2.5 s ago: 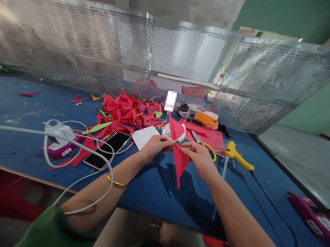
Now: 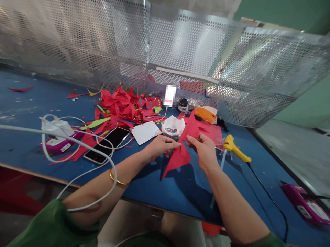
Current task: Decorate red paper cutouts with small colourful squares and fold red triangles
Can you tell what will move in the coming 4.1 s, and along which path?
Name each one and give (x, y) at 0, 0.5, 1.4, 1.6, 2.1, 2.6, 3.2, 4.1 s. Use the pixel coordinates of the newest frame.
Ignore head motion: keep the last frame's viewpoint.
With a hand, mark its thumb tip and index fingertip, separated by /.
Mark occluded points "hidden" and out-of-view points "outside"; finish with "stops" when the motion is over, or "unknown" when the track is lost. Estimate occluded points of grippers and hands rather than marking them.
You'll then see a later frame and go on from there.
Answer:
folded red paper cutout: (182, 144) (171, 131) (179, 121) (181, 118) (184, 119) (186, 118) (169, 157) (168, 163)
left hand: (185, 144)/(178, 150) (174, 129)/(170, 135) (181, 140)/(176, 140) (181, 140)/(178, 140) (181, 140)/(181, 142) (185, 143)/(182, 142) (162, 182)/(164, 171) (165, 182)/(160, 185)
right hand: (185, 136)/(189, 137) (181, 146)/(170, 143) (180, 143)/(175, 144) (181, 141)/(180, 139) (185, 138)/(187, 136) (185, 138)/(186, 137) (170, 179)/(166, 180) (175, 183)/(176, 186)

